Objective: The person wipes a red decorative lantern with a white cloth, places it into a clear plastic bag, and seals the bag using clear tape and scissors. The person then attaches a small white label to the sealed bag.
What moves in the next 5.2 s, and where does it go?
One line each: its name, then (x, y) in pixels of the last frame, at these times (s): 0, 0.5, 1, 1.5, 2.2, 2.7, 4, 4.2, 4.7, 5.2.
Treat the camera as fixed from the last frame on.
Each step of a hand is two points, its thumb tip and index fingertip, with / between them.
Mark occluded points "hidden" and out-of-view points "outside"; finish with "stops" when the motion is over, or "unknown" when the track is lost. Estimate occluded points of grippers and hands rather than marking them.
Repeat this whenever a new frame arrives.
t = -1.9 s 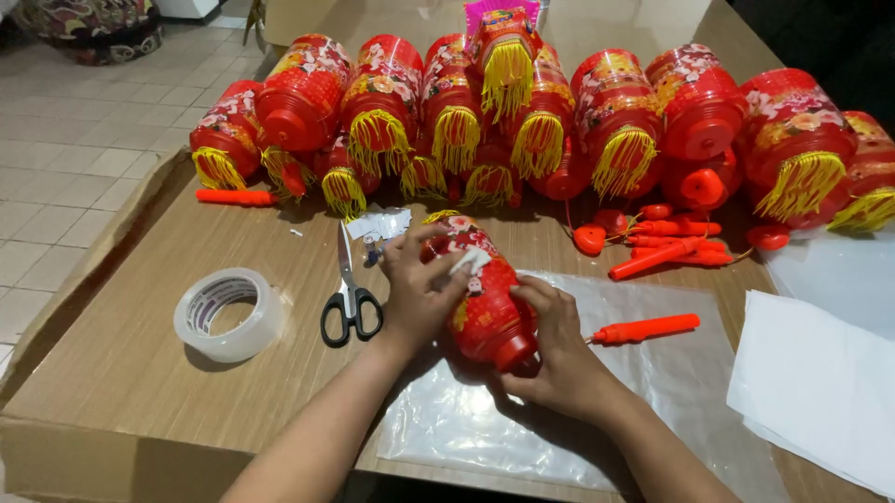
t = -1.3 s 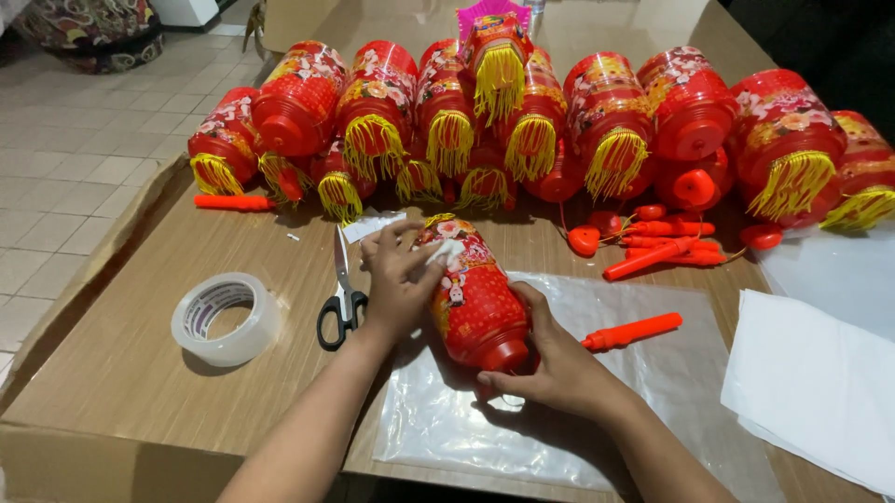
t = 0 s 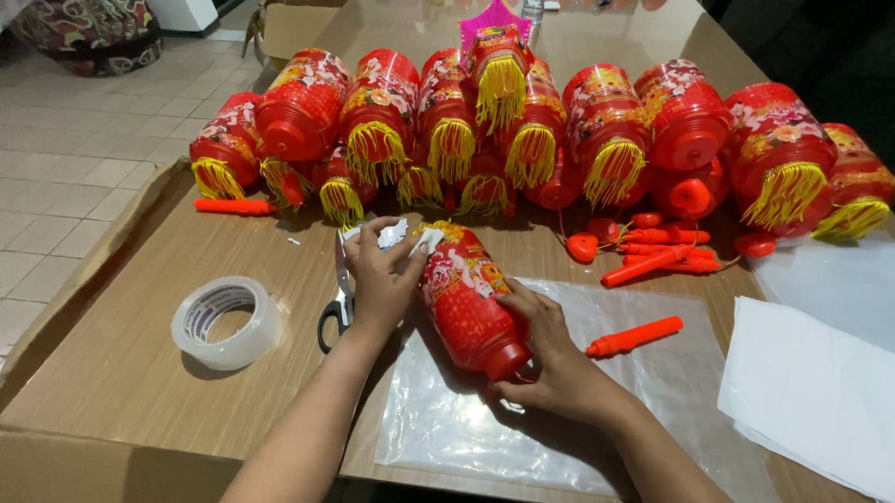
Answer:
red decorative lantern with yellow tassel and handle: (470, 302) (485, 283) (469, 303) (484, 289) (484, 286) (470, 306) (481, 306) stops
small white cloth: (428, 240) (497, 304) (430, 243) (492, 291) (502, 299) (439, 248) (485, 286) (446, 253) (486, 289) (475, 285)
left hand: (427, 249)/(423, 236) (495, 318)/(503, 299) (428, 249)/(427, 238) (490, 304)/(494, 284) (502, 313)/(509, 294) (438, 257)/(436, 240) (483, 299)/(487, 280) (448, 264)/(447, 247) (488, 303)/(489, 288) (479, 299)/(486, 283)
right hand: (493, 394)/(495, 299) (493, 361)/(531, 275) (488, 382)/(499, 293) (499, 368)/(517, 284) (500, 367)/(525, 285) (490, 367)/(516, 289) (500, 365)/(513, 289) stops

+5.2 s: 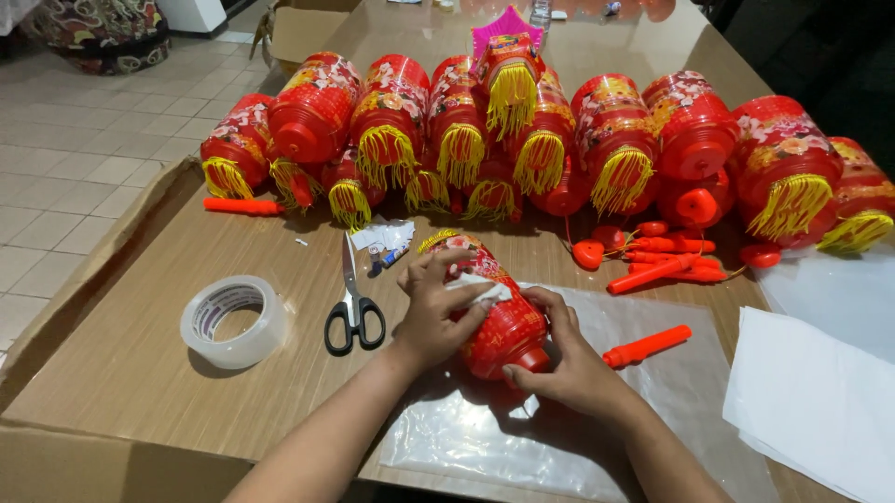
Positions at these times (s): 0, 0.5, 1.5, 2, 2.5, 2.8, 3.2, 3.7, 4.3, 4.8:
small white cloth: (484, 289) (462, 262) (493, 298) (469, 266) (494, 297) (458, 258) (513, 315) (474, 272) (477, 276) (457, 258)
left hand: (488, 303)/(494, 288) (459, 269)/(462, 256) (502, 312)/(506, 295) (467, 273)/(467, 264) (498, 307)/(497, 302) (456, 266)/(456, 255) (517, 333)/(528, 317) (477, 282)/(478, 268) (481, 287)/(479, 269) (457, 268)/(459, 251)

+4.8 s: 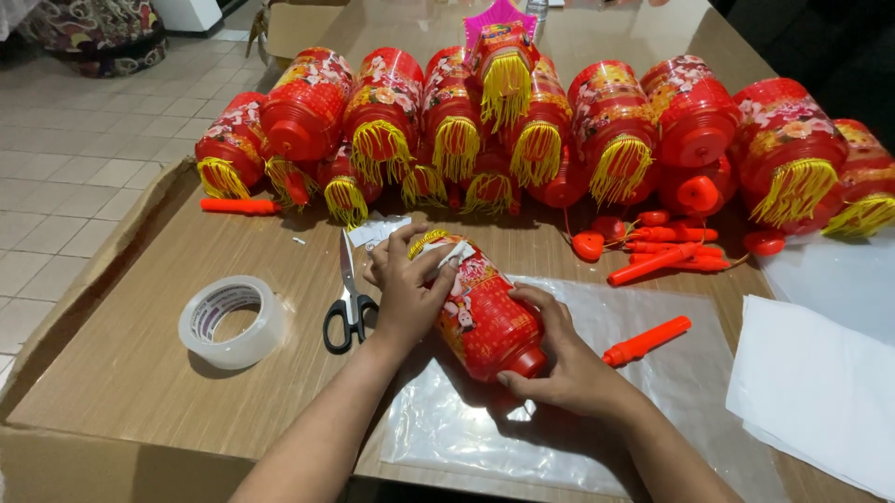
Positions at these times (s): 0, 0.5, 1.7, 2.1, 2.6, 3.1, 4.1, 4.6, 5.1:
red decorative lantern with yellow tassel and handle: (482, 312) (483, 311) (482, 306) (481, 304) (477, 304) (484, 295) (495, 276) (547, 228) (528, 265)
small white cloth: (453, 253) (452, 253) (464, 258) (446, 250) (444, 248) (498, 292) (413, 223) (440, 240) (410, 229)
left hand: (453, 264)/(455, 246) (452, 264)/(456, 249) (463, 266)/(461, 252) (449, 260)/(448, 244) (444, 256)/(442, 243) (498, 307)/(505, 285) (405, 235)/(418, 225) (440, 250)/(442, 247) (409, 237)/(426, 240)
right hand: (502, 379)/(508, 295) (499, 380)/(507, 296) (496, 388)/(515, 287) (493, 380)/(518, 288) (494, 388)/(510, 292) (499, 378)/(519, 288) (549, 325)/(558, 256) (653, 258)/(590, 244) (633, 272)/(589, 261)

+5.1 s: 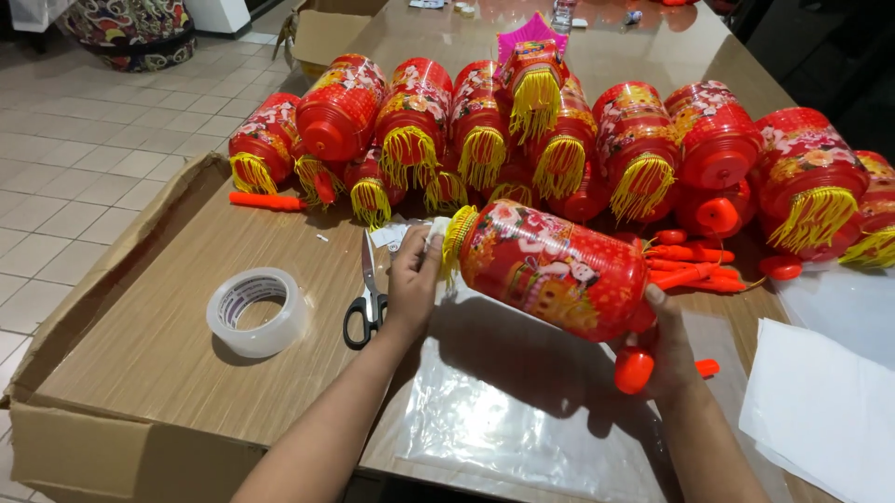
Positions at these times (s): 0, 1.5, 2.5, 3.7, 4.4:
red decorative lantern with yellow tassel and handle: (551, 271) (538, 280) (531, 281) (527, 282) (519, 285)
small white cloth: (439, 229) (437, 230) (435, 233) (435, 234) (510, 282)
left hand: (438, 237)/(454, 241) (442, 236)/(460, 239) (439, 234)/(451, 237) (442, 238)/(452, 240) (514, 305)/(520, 281)
right hand: (655, 284)/(609, 272) (626, 288)/(589, 280) (611, 297)/(592, 257) (592, 312)/(592, 260) (565, 302)/(557, 271)

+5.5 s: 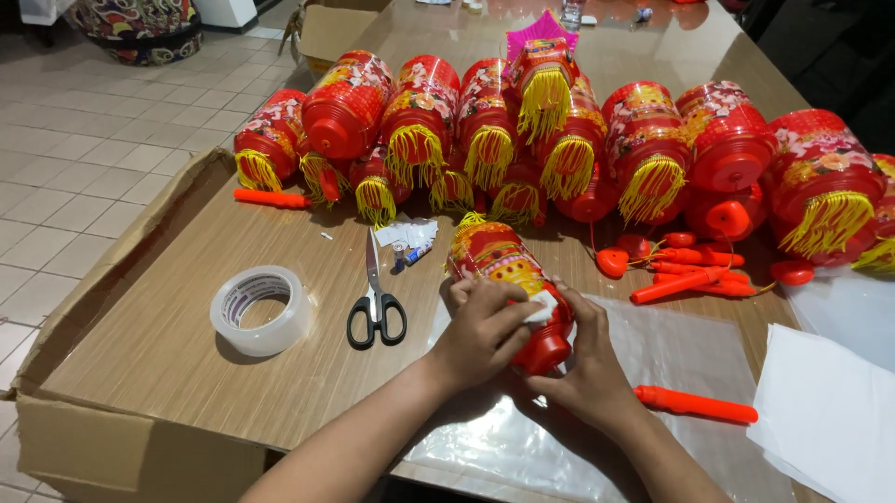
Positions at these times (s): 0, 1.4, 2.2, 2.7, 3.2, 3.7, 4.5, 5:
red decorative lantern with yellow tassel and handle: (509, 286) (547, 264) (522, 278) (495, 240) (487, 256) (506, 281) (730, 223) (794, 309)
small white cloth: (538, 306) hidden (352, 254) stops
left hand: (532, 326)/(542, 307) (379, 229)/(361, 201) (513, 322)/(504, 241) (507, 298)/(449, 211) (485, 280)/(451, 215) (487, 284)/(478, 232) (447, 248)/(441, 242) (470, 310)/(453, 272)
right hand: (527, 382)/(559, 290) (542, 344)/(619, 269) (610, 334)/(596, 260) (559, 339)/(573, 296) (565, 331)/(558, 314) (568, 331)/(563, 296) (768, 314)/(726, 231) unknown

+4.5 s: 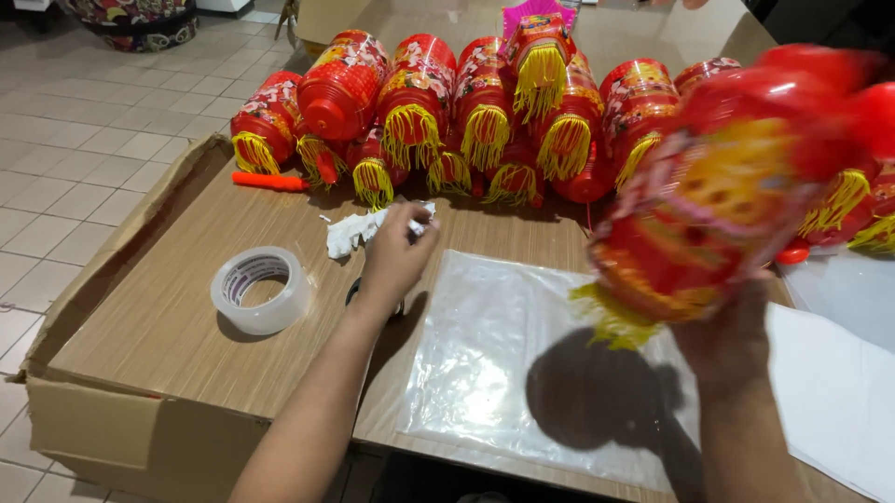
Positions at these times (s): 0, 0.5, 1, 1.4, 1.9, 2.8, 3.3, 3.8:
red decorative lantern with yellow tassel and handle: (720, 196) (782, 281) (842, 364) (811, 330) (770, 329) (686, 441) (635, 451) (632, 429)
clear plastic bag: (585, 369) (589, 370) (546, 348) (547, 250) (539, 295) (532, 276) (547, 284) (568, 308)
left hand: (442, 226)/(437, 221) (467, 290)/(449, 252) (460, 228)/(481, 206) (529, 127)/(558, 77) (565, 413)/(595, 348) (556, 317)/(581, 314) (559, 302)/(587, 296) (628, 371)/(652, 304)

